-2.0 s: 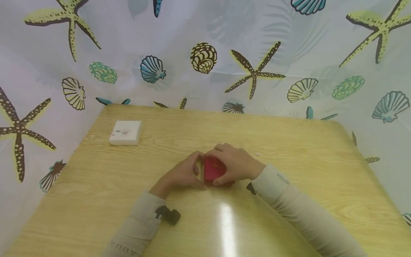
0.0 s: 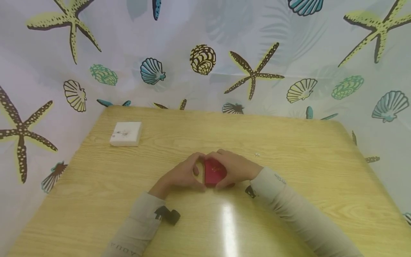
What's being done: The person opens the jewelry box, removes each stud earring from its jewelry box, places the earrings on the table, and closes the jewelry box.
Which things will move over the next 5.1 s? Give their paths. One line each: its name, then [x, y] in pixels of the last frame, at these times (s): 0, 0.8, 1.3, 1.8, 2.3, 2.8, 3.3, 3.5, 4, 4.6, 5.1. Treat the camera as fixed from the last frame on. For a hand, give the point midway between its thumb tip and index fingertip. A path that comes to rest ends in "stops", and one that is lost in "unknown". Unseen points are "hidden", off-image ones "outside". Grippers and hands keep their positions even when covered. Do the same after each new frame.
red jewelry box: [216, 172] [240, 148] [259, 137] [265, 139] stops
white patterned box lid: [126, 132] [126, 132] [130, 131] [129, 132] [128, 132] [128, 132] [132, 133] [136, 136] [151, 144] [168, 153] [188, 165]
white box base with black lining: [125, 143] [125, 143] [127, 144] [128, 144] [128, 144] [128, 144] [131, 145] [136, 148] [151, 156] [167, 166] [186, 179]
left hand: [208, 171] [172, 142] [141, 131] [133, 131] [130, 131] [129, 132] [134, 133] [139, 135] [153, 141] [169, 150] [186, 161]
right hand: [211, 171] [234, 147] [252, 136] [259, 137] stops

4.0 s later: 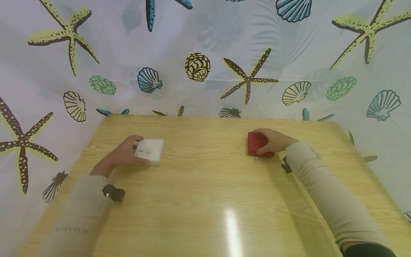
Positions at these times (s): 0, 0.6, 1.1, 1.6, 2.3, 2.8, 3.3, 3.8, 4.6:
white patterned box lid: [149, 150] [166, 158] [185, 170] [203, 179] [212, 182] [210, 180] [209, 181] [210, 180] [220, 157]
white box base with black lining: [149, 162] [165, 171] [184, 184] [202, 194] [212, 198] [211, 195] [211, 196] [212, 196] [215, 184]
left hand: [151, 148] [167, 156] [184, 166] [201, 175] [207, 178] [202, 179] [203, 180] stops
right hand: [254, 141] [253, 142] [253, 141] [253, 141] [247, 134] [212, 175] [211, 181] [212, 181] [222, 158]

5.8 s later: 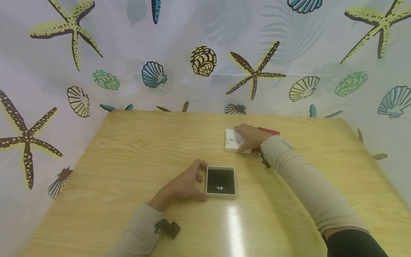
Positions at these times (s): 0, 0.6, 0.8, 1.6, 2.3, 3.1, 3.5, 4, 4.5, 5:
small silver stud earring: [222, 188] [222, 188] [222, 188] [221, 187] [220, 187] [248, 155] [256, 155] hidden hidden hidden
right hand: [235, 139] [228, 142] [225, 156] [223, 185] [223, 185] [249, 156] [258, 155] [261, 156] [258, 154] [230, 173]

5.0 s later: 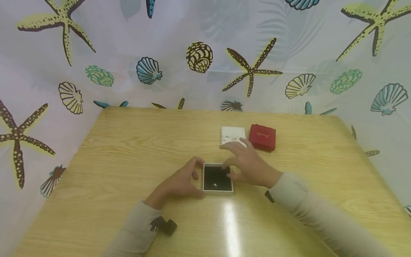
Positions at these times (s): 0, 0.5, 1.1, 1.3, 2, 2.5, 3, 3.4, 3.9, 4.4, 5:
small silver stud earring: [215, 184] [215, 184] [214, 185] [214, 185] [221, 173] [252, 154] hidden hidden hidden hidden hidden
right hand: [226, 170] [216, 182] [216, 183] [216, 184] [223, 173] [252, 153] [259, 151] [258, 150] [238, 136] [226, 136] [225, 135]

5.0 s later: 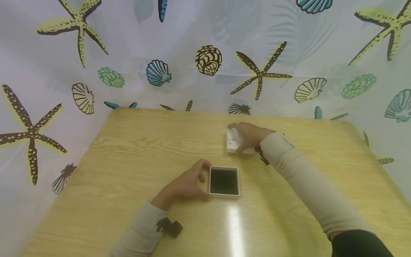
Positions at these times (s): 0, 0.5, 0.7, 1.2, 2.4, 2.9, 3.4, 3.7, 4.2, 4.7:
white patterned box lid: [237, 140] [227, 158] [224, 169] [222, 178] [221, 180] [222, 181] [225, 180] [226, 180] [232, 167] [237, 150]
white box base with black lining: [224, 181] [224, 181] [224, 181] [224, 181] [224, 181] [224, 181] [237, 198] [240, 199] [245, 186] [248, 164]
left hand: [212, 180] [213, 180] [213, 180] [213, 179] [212, 180] [213, 179] [215, 177] [215, 177] [222, 165] [228, 149]
right hand: [232, 138] [223, 158] [221, 170] [217, 177] [217, 179] [218, 179] [227, 178] [228, 178] [234, 165] [239, 150]

